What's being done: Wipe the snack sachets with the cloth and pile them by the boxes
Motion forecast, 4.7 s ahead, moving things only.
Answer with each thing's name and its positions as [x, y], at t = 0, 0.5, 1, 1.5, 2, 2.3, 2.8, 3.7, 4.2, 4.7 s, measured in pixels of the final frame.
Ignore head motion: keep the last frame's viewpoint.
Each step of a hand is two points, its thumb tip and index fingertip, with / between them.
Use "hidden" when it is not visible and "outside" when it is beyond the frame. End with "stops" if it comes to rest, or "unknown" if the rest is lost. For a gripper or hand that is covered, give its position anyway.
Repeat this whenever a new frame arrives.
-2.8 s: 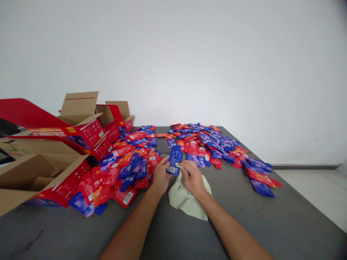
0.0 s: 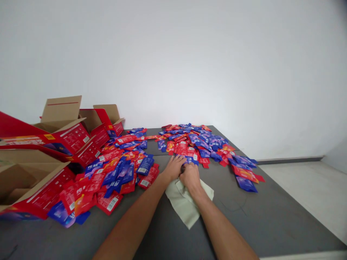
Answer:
pale green cloth: [188, 201] [185, 197] [178, 202] [176, 202] [177, 191] [177, 193] [173, 201] [170, 199] [174, 193] [174, 200]
blue snack sachet: [187, 160] [175, 165] [165, 161] [163, 160] [169, 168] [168, 168] [164, 159] [161, 161] [167, 169] [162, 162]
left hand: [180, 167]/[187, 160] [170, 164]/[172, 168] [167, 173]/[166, 159] [164, 174]/[165, 155] [166, 183]/[175, 165] [167, 182]/[173, 164] [161, 175]/[164, 157] [159, 162]/[161, 157] [167, 167]/[172, 162] [161, 166]/[164, 157]
right hand: [185, 173]/[182, 169] [181, 167]/[176, 164] [168, 173]/[162, 171] [167, 174]/[160, 172] [180, 161]/[176, 157] [175, 165]/[171, 160] [165, 175]/[158, 174] [164, 172]/[159, 169] [177, 164]/[172, 159] [166, 176]/[159, 176]

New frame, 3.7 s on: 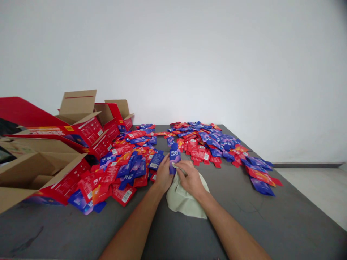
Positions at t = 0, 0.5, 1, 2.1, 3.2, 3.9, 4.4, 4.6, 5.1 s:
pale green cloth: [186, 196] [189, 191] [189, 198] [207, 197] [191, 197] [189, 195] [191, 192] [190, 195] [189, 195]
blue snack sachet: [175, 158] [181, 166] [174, 158] [156, 161] stops
red snack sachet: hidden hidden [200, 154] [204, 155] [182, 160] [181, 160] [180, 165] [177, 161] [175, 162]
left hand: [174, 158]/[174, 154] [182, 164]/[185, 159] [175, 163]/[177, 153] [201, 161]/[205, 153] [181, 172]/[182, 152] [180, 172]/[181, 152] [181, 173]/[183, 155] [178, 170]/[178, 153] [175, 162]/[171, 153]
right hand: [179, 169]/[173, 166] [191, 161]/[186, 156] [180, 173]/[172, 173] [203, 170]/[200, 166] [181, 170]/[175, 168] [181, 168]/[174, 167] [189, 162]/[184, 160] [183, 168]/[177, 166] [184, 166]/[181, 164]

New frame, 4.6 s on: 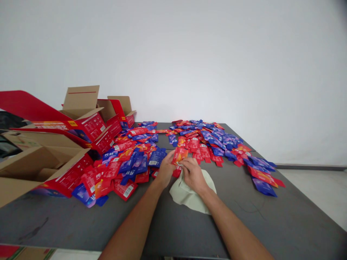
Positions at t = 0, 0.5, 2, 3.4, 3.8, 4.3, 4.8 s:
pale green cloth: [190, 193] [190, 192] [189, 195] [209, 196] [207, 196] [204, 195] [194, 193]
red snack sachet: [179, 159] [177, 160] [174, 158] [153, 157] stops
red snack sachet: hidden hidden hidden [196, 148] [192, 159] [185, 162] [182, 157]
red snack sachet: hidden hidden hidden [206, 151] [201, 159] [197, 161] [197, 161]
left hand: [179, 168]/[180, 151] [176, 159]/[173, 150] [172, 156]/[175, 149] [201, 167]/[206, 156] [195, 169]/[196, 169] [186, 168]/[184, 161] [182, 164]/[182, 152]
right hand: [184, 165]/[178, 164] [186, 163]/[183, 161] [180, 170]/[174, 170] [204, 168]/[201, 165] [202, 169]/[200, 165] [196, 170]/[189, 165] [183, 167]/[179, 165]

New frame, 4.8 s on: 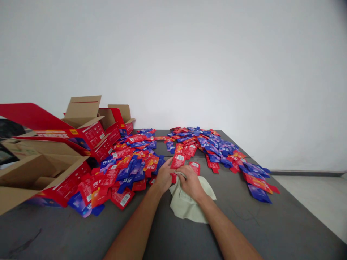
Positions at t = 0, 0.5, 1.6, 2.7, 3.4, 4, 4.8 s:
pale green cloth: [190, 201] [190, 195] [188, 200] [189, 194] [186, 200] [198, 203] [192, 201]
red snack sachet: [178, 164] [180, 171] [175, 163] [180, 166] [176, 160] [169, 166] [169, 166]
red snack sachet: [194, 168] [194, 168] [194, 168] [194, 168] [194, 168] [194, 168] [179, 164]
left hand: [178, 172]/[178, 159] [186, 180]/[189, 164] [174, 164]/[174, 158] [181, 167]/[184, 162] [174, 162]/[177, 158] [173, 172]/[176, 169] [179, 175]/[182, 164]
right hand: [180, 174]/[176, 172] [189, 166]/[186, 162] [179, 175]/[173, 175] [189, 166]/[185, 161] [180, 179]/[172, 177] [194, 179]/[191, 171] [185, 171]/[181, 168]

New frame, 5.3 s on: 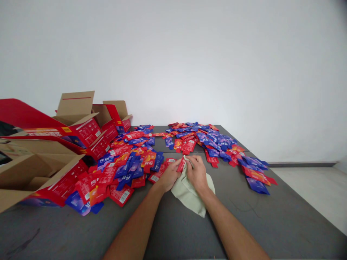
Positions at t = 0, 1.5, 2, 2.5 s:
pale green cloth: [191, 191] [186, 193] [189, 190] [194, 198]
left hand: [185, 175]/[188, 159] [180, 162]/[181, 159] [180, 161]/[183, 161] [177, 158]/[178, 155]
right hand: [188, 162]/[184, 157] [180, 166]/[175, 163] [189, 161]/[184, 156] [183, 180]/[177, 180]

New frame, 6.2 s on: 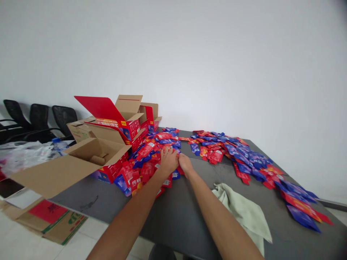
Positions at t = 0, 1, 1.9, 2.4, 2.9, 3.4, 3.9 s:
pale green cloth: [245, 213] hidden [225, 209] [218, 200] [220, 198] [219, 203] [218, 198]
red snack sachet: [215, 156] [215, 158] [212, 171] [211, 170] [215, 173] [215, 168] [210, 168]
left hand: [178, 157]/[177, 151] [221, 169]/[220, 162] [210, 177]/[206, 171] [215, 181]/[215, 168] [216, 188]/[220, 165] [213, 182]/[214, 162] [212, 174]/[206, 160]

